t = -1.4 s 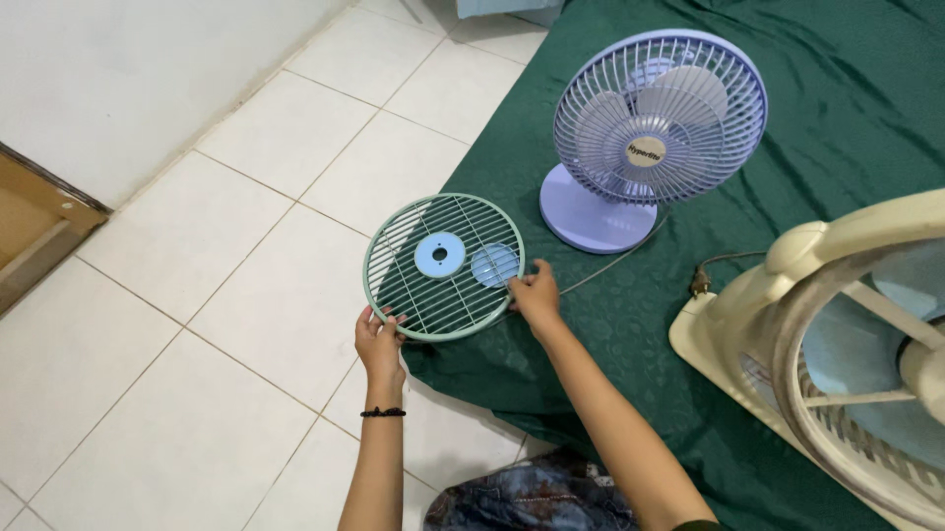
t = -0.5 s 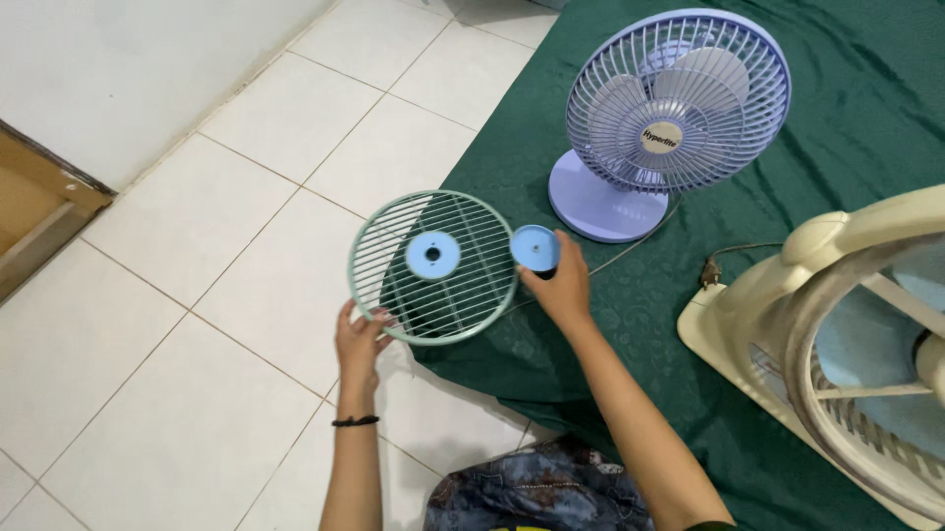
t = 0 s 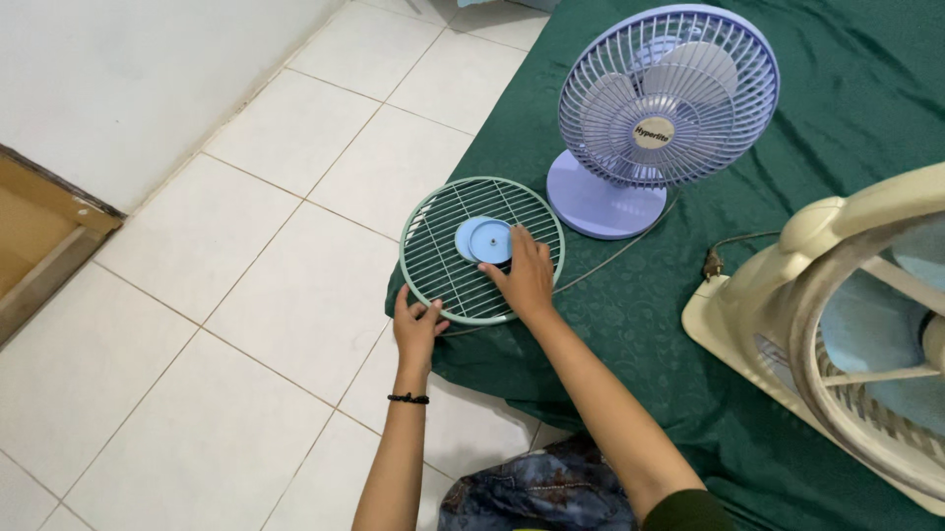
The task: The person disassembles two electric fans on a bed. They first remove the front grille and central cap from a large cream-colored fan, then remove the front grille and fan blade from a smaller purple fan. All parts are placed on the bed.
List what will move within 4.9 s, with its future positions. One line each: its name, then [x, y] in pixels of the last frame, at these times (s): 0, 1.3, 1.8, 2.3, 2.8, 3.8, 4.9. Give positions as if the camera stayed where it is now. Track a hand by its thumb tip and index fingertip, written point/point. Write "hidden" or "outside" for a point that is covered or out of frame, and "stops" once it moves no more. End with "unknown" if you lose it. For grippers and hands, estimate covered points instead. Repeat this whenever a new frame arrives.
green round fan grille: [480, 251] [460, 243] stops
large cream fan: [868, 339] [868, 339] outside outside outside outside outside
left hand: [438, 303]/[410, 286] [805, 258]/[794, 209] [843, 217]/[849, 170] [837, 218]/[848, 170] [836, 221]/[848, 173] [837, 226]/[847, 180] [832, 283]/[814, 230]
right hand: [485, 270]/[513, 228] outside outside outside outside outside outside

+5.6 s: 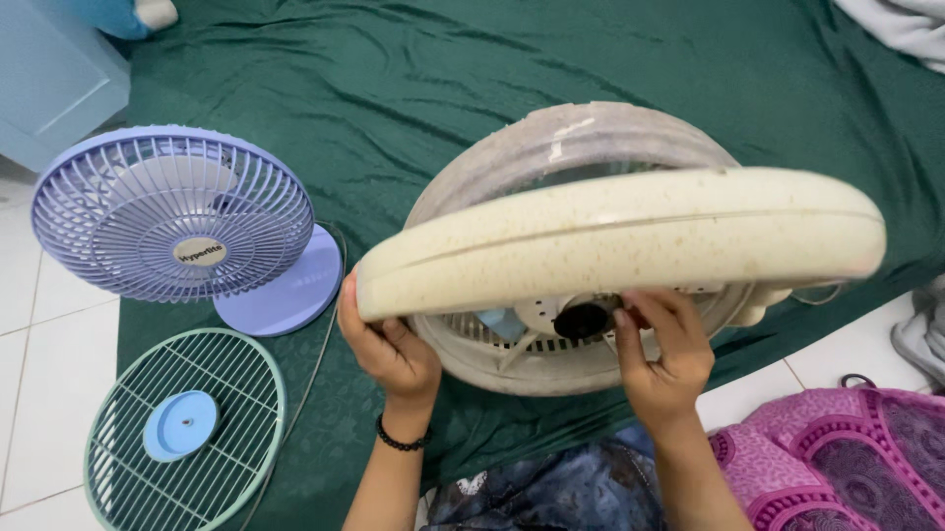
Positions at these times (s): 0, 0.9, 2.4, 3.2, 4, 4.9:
large cream fan: [583, 273] [555, 222] [540, 229] [551, 209] [726, 140] outside
left hand: [387, 314]/[347, 282] [376, 245]/[342, 210] [364, 183]/[331, 148] [504, 247]/[445, 190] [515, 222]/[485, 183] [627, 131]/[595, 105]
right hand: [623, 312]/[632, 294] [570, 277]/[583, 269] [647, 246]/[722, 206] [650, 228]/[716, 183] [762, 244]/[832, 184] [856, 186]/[942, 140]

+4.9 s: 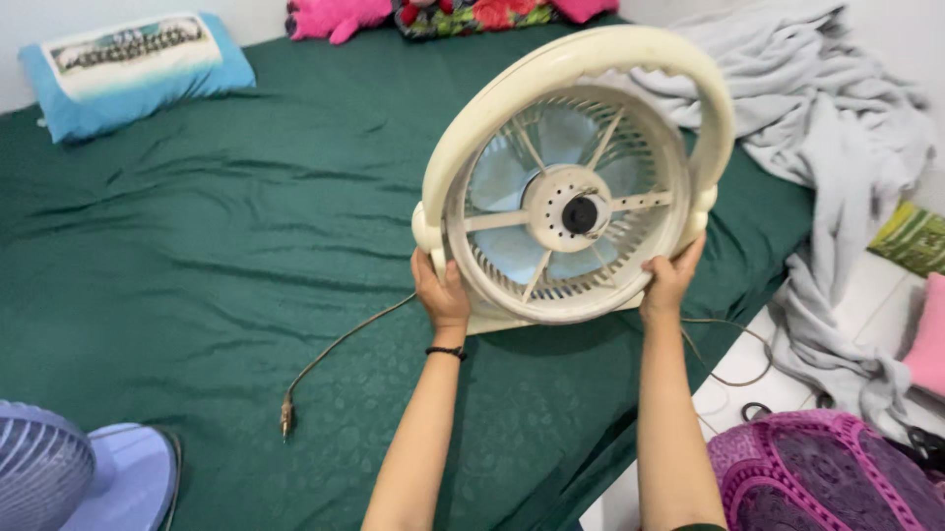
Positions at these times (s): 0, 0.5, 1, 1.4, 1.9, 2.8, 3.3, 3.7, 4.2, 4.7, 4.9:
large cream fan: [569, 204] [573, 210] [535, 283] stops
small purple desk fan: [66, 475] [66, 475] [66, 475] [66, 475] [66, 475] outside [86, 455] [285, 415] [389, 390] [403, 401] [409, 377]
left hand: [454, 259]/[425, 239] [462, 258]/[429, 242] [387, 335]/[367, 311] [224, 462]/[203, 437] outside outside outside outside/[113, 511] [289, 493]/[244, 463] [281, 512]/[265, 464] [322, 496]/[320, 464]
right hand: [652, 260]/[694, 214] [643, 255]/[682, 243] [558, 310]/[607, 292] [442, 354]/[472, 322] [218, 459]/[224, 415] [82, 497]/[92, 408] [181, 476]/[186, 391] [371, 448]/[380, 378] [463, 422]/[480, 366] [437, 441]/[482, 376] [442, 419]/[486, 364]

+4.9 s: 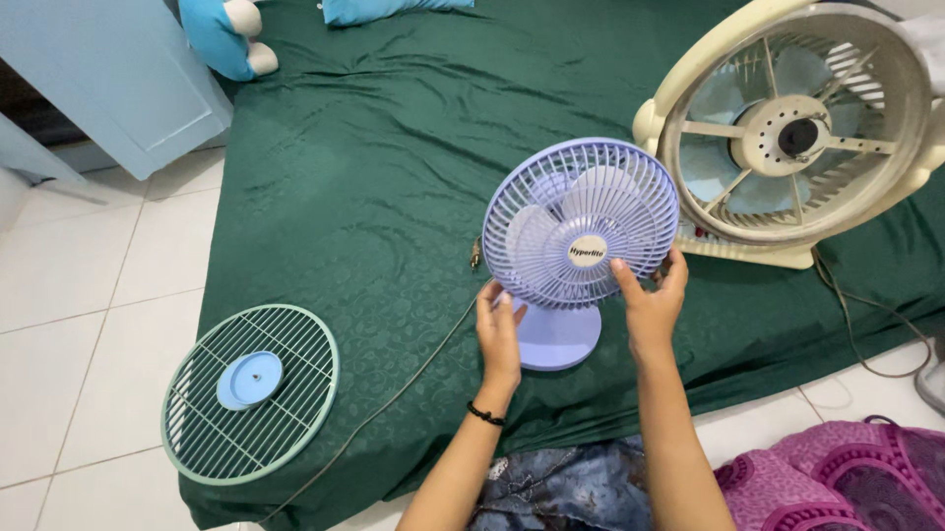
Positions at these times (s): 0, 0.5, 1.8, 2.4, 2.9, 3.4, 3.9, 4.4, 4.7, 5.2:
small purple desk fan: [579, 245] [585, 231] [590, 234] [583, 245] [582, 249] [581, 254] [582, 254] [579, 264] [577, 259] [591, 255]
left hand: [504, 295]/[502, 279] [549, 304]/[528, 283] [565, 301]/[542, 279] [505, 289]/[493, 268] [500, 274]/[491, 251] [502, 277]/[493, 252] [501, 278]/[491, 257] [498, 290]/[491, 266] [502, 288]/[494, 259] [522, 285]/[514, 256]
right hand: [618, 264]/[662, 241] [624, 250]/[663, 229] [627, 253]/[663, 236] [619, 264]/[662, 246] [620, 268]/[663, 247] [618, 273]/[660, 248] [617, 275]/[681, 255] [515, 293]/[502, 264] [506, 286]/[495, 267] [523, 285]/[524, 263]

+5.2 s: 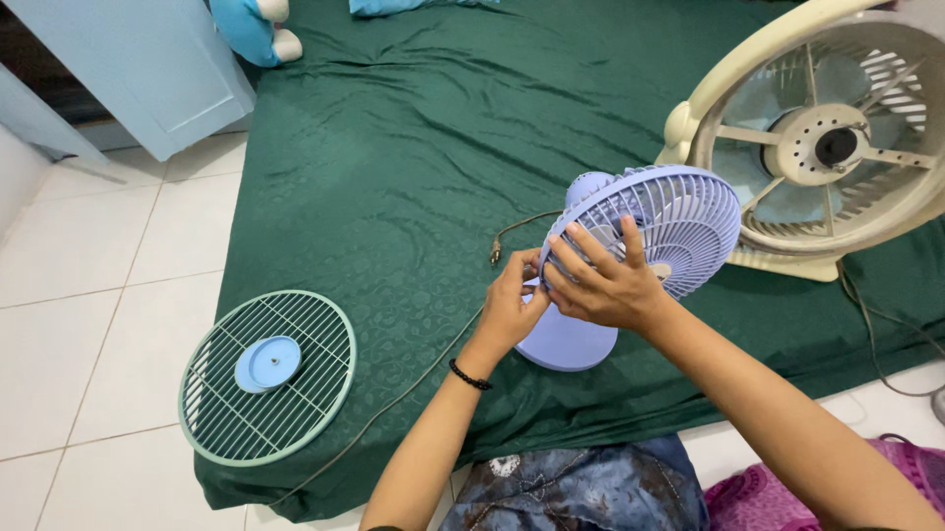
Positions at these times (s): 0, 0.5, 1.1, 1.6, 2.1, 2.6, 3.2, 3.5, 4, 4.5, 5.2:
small purple desk fan: [629, 258] [630, 258] [624, 258] [620, 256] [614, 261] [615, 261] [615, 260] [607, 270] stops
left hand: [548, 285]/[542, 254] [546, 285]/[540, 257] [533, 284]/[529, 262] [530, 278]/[524, 252] [521, 271]/[526, 232] [524, 265]/[529, 230] [533, 269]/[532, 230] [537, 273]/[549, 222] [568, 230]/[573, 194] [563, 227]/[569, 197] [559, 227]/[567, 198]
right hand: [551, 284]/[553, 262] [549, 286]/[553, 266] [547, 281]/[547, 263] [560, 274]/[556, 254] [535, 274]/[538, 257] [542, 272]/[540, 252] [555, 278]/[552, 254] [584, 255]/[640, 213] [573, 262]/[594, 221] stops

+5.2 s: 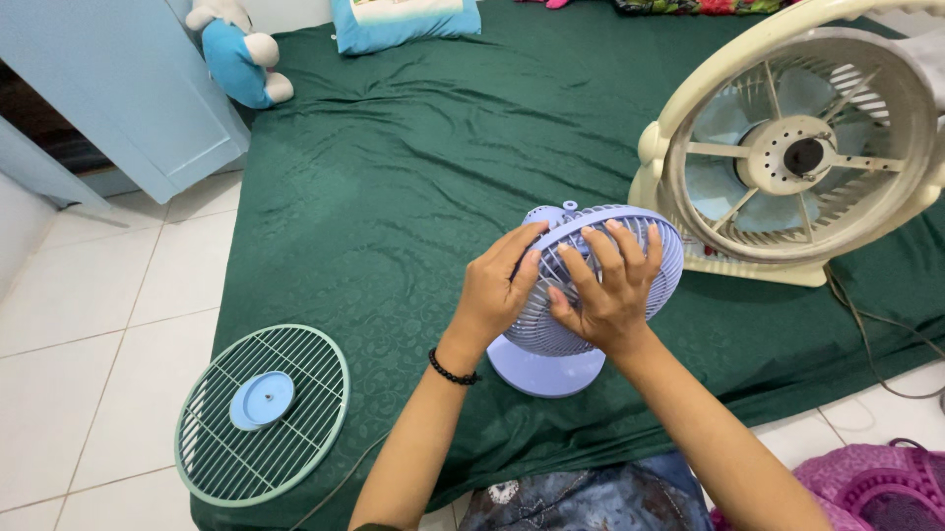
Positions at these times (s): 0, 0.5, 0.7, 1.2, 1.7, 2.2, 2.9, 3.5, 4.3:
left hand: [535, 252]/[541, 224] [535, 253]/[542, 224] [571, 259]/[567, 223] [617, 249]/[620, 217] [648, 316]/[625, 258] [650, 315]/[623, 258] [632, 347]/[621, 297] [649, 346]/[632, 304] [653, 330]/[644, 293]
right hand: [548, 286]/[564, 248] [636, 270]/[683, 240] [640, 270]/[677, 240] [665, 260]/[668, 237] [644, 261]/[644, 249] [648, 253]/[649, 250] [667, 241]/[661, 239] [679, 315]/[677, 300] [669, 314]/[668, 304]

